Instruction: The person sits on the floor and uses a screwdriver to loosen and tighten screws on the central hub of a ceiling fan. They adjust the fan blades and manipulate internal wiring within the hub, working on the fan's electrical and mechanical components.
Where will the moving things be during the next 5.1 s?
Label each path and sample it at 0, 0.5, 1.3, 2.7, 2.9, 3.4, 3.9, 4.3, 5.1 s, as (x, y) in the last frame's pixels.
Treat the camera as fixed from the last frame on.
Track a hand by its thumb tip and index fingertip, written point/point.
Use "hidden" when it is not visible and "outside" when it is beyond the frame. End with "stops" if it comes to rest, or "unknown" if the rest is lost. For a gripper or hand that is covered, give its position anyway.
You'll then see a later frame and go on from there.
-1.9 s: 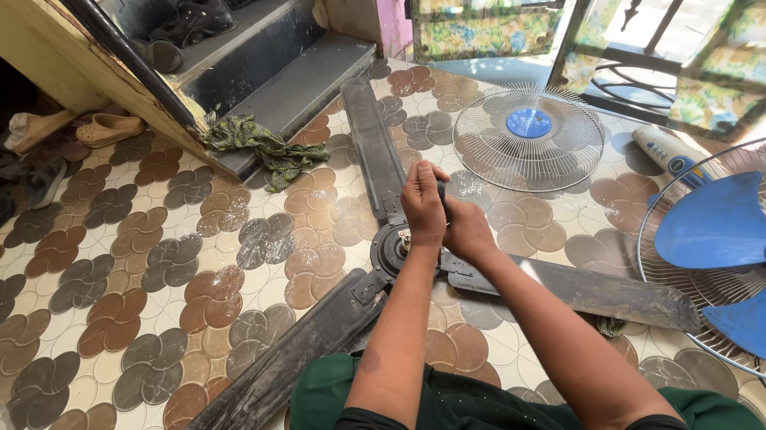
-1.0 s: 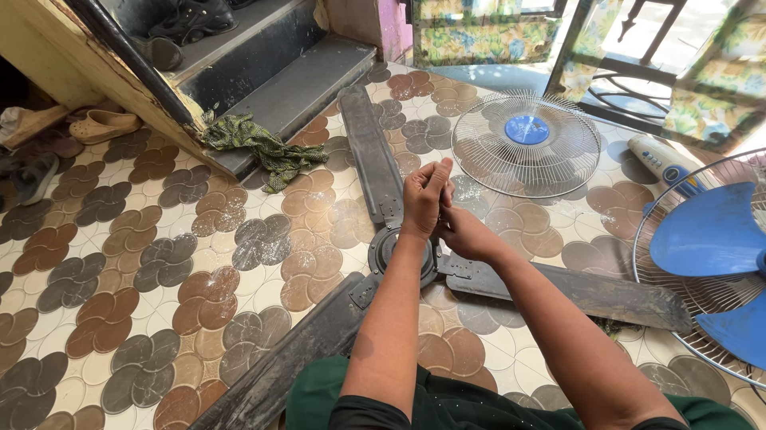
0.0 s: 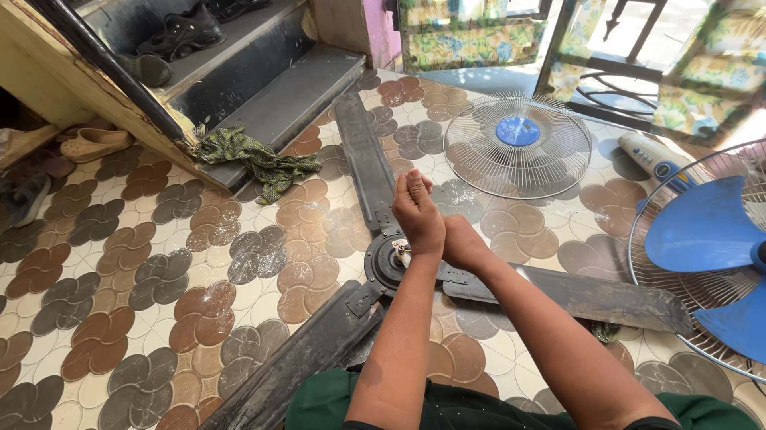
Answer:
black and yellow screwdriver: hidden hidden (440, 191) (438, 193) (439, 193) (443, 208) (438, 210) (438, 219) (453, 205)
left hand: (413, 173)/(428, 189) (419, 170)/(435, 189) (463, 166)/(449, 169) (463, 169)/(450, 171) (462, 170)/(452, 174) (455, 186)/(457, 196) (448, 188)/(452, 199) (436, 191)/(442, 208) (467, 194)/(460, 188)
right hand: (428, 242)/(429, 233) (433, 245)/(434, 233) (441, 245)/(437, 242) (440, 246)/(436, 243) (442, 247)/(437, 245) (433, 251)/(437, 240) (446, 243)/(438, 232) (433, 244)/(435, 235) (439, 236)/(434, 220)

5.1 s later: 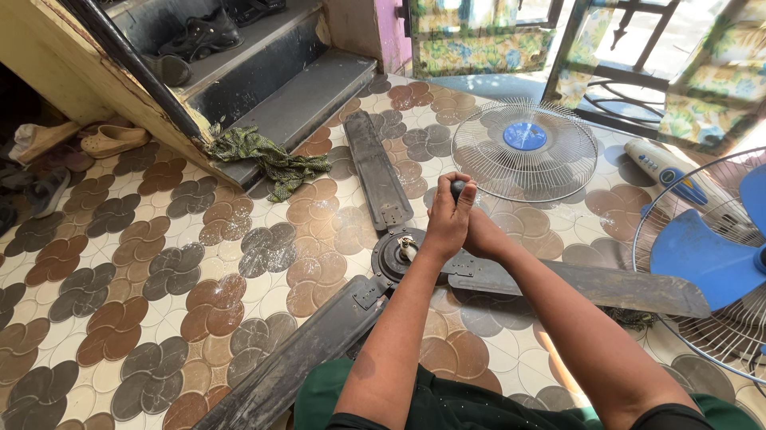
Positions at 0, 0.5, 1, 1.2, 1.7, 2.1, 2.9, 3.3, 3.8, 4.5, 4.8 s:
dark three-blade ceiling fan: (405, 257) (405, 256) (404, 258) (404, 258) (404, 256) (404, 256) (404, 258) (398, 256) (404, 256) (385, 253) (387, 245)
black and yellow screwdriver: (457, 197) (454, 191) (453, 192) (453, 192) (453, 193) (455, 198) (460, 209) (469, 219) (442, 301) (460, 329) (460, 329)
left hand: (471, 184)/(464, 179) (468, 180)/(462, 174) (466, 181)/(462, 176) (466, 181)/(463, 176) (466, 182)/(462, 176) (442, 185)/(453, 183) (453, 191)/(463, 194) (448, 229)/(447, 215) (394, 271)/(395, 264) (416, 275)/(387, 249) (413, 272)/(385, 244)
right hand: (443, 227)/(439, 213) (446, 233)/(447, 226) (445, 234)/(448, 229) (445, 233)/(447, 229) (445, 233)/(447, 228) (434, 245)/(437, 235) (438, 253)/(445, 243) (448, 239)/(455, 228) (469, 314)/(464, 301) (415, 258)/(415, 241) (404, 244)/(390, 232)

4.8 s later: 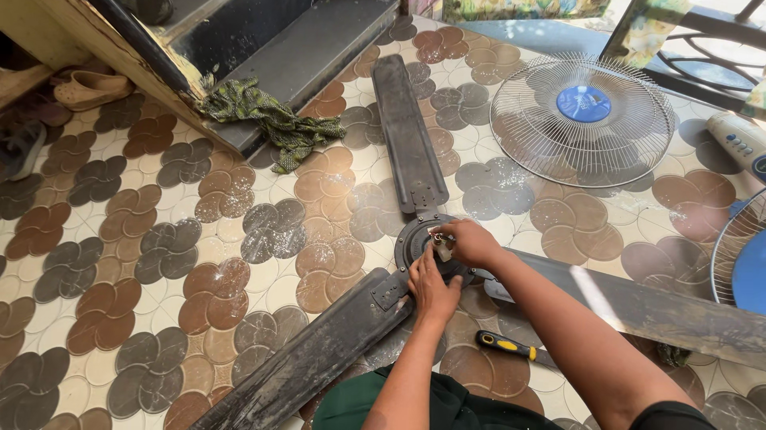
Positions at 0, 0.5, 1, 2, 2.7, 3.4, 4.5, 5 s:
dark three-blade ceiling fan: (433, 248) (444, 256) (443, 258) stops
left hand: (459, 280)/(427, 244) (435, 265)/(427, 250) (440, 265)/(434, 247) (429, 255)/(427, 255) (431, 251)/(430, 244) (436, 260)/(432, 260) (439, 256)/(436, 258) (436, 250)/(437, 249)
right hand: (451, 246)/(434, 229) (449, 275)/(446, 264) (451, 273)/(451, 247) (443, 261)/(450, 245) (440, 262)/(448, 244) (445, 252)/(448, 247) (446, 255)/(441, 241) (450, 237)/(453, 240)

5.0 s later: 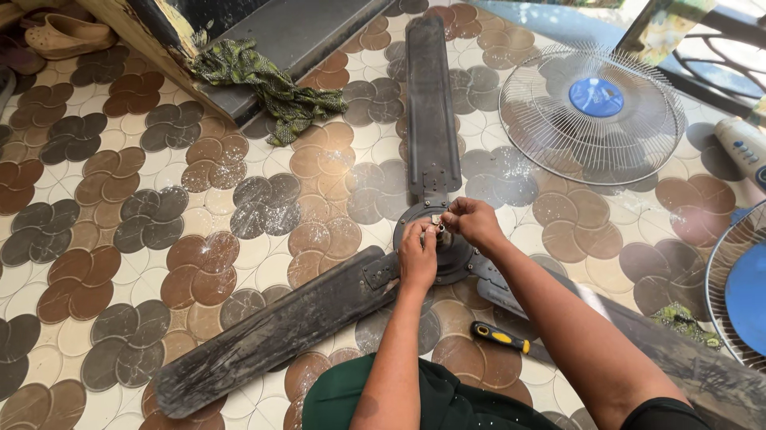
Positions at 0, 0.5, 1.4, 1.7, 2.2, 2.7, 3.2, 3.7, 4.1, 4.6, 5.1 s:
left hand: (431, 227)/(432, 227) (434, 228)/(432, 228) (435, 231)/(436, 234) (454, 243)/(429, 234) (452, 246)/(430, 230) (429, 241)/(435, 215) (434, 229)/(430, 231) (438, 238)/(435, 239) (424, 238)/(423, 222) (426, 247)/(435, 225) (422, 247)/(430, 227)
right hand: (444, 215)/(447, 219) (436, 225)/(439, 227) (446, 222)/(449, 224) (443, 219)/(447, 218) (441, 219)/(448, 220) (450, 220)/(457, 222) (449, 219)/(457, 222) (446, 217)/(452, 216) (449, 234)/(441, 221) (444, 221)/(450, 223) (429, 212)/(442, 212)

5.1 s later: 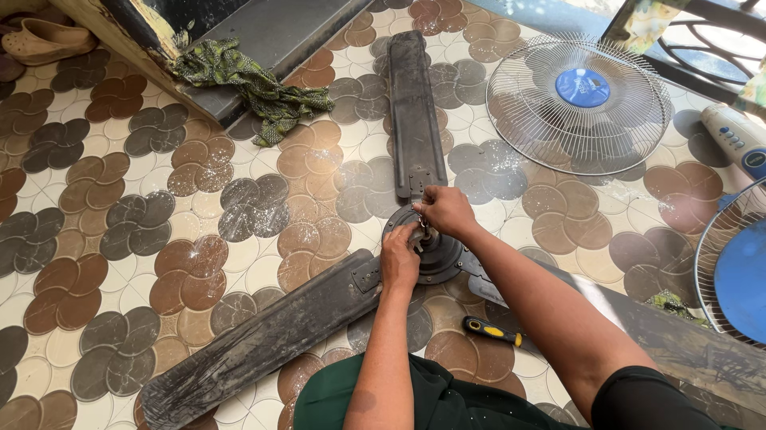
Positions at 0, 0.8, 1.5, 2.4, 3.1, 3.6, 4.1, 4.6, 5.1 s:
left hand: (409, 244)/(417, 223) (414, 247)/(418, 223) (421, 247)/(424, 222) (434, 229)/(431, 223) (417, 236)/(418, 237) (410, 241)/(401, 227) (429, 248)/(424, 221) (424, 247)/(424, 222) (423, 245)/(423, 220)
right hand: (415, 208)/(429, 208) (432, 208)/(430, 218) (423, 226)/(425, 212) (430, 216)/(432, 217) (430, 213)/(432, 213) (432, 216)/(434, 216) (436, 218)/(438, 212) (431, 217)/(433, 213) (438, 258)/(440, 253)

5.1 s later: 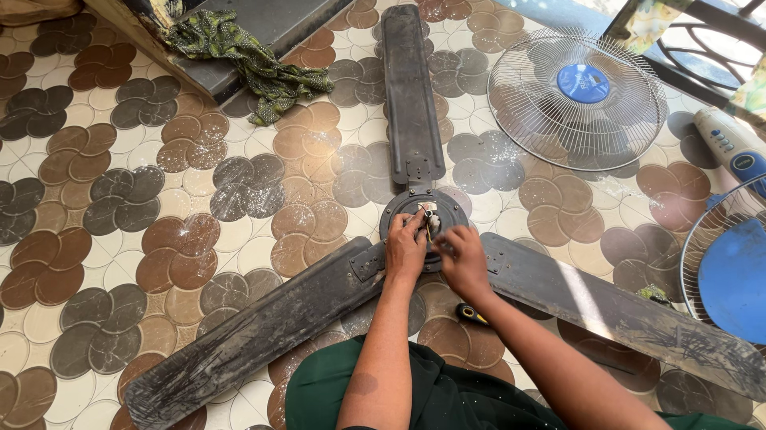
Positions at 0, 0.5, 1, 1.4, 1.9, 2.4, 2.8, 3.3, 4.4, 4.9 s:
left hand: (423, 233)/(425, 208) (432, 235)/(424, 213) (428, 232)/(424, 214) (432, 233)/(428, 209) (422, 231)/(427, 208) (432, 235)/(431, 208) (430, 237)/(408, 199) (430, 250)/(405, 206) (432, 244)/(434, 253) (434, 236)/(438, 243)
right hand: (439, 246)/(441, 241) (443, 249)/(449, 243) (423, 206)/(427, 201) (437, 232)/(445, 226) (436, 245)/(438, 243) (437, 257)/(442, 253) (435, 247)/(443, 238) (443, 245)/(452, 241) (439, 244)/(440, 249) (446, 259)/(442, 248)

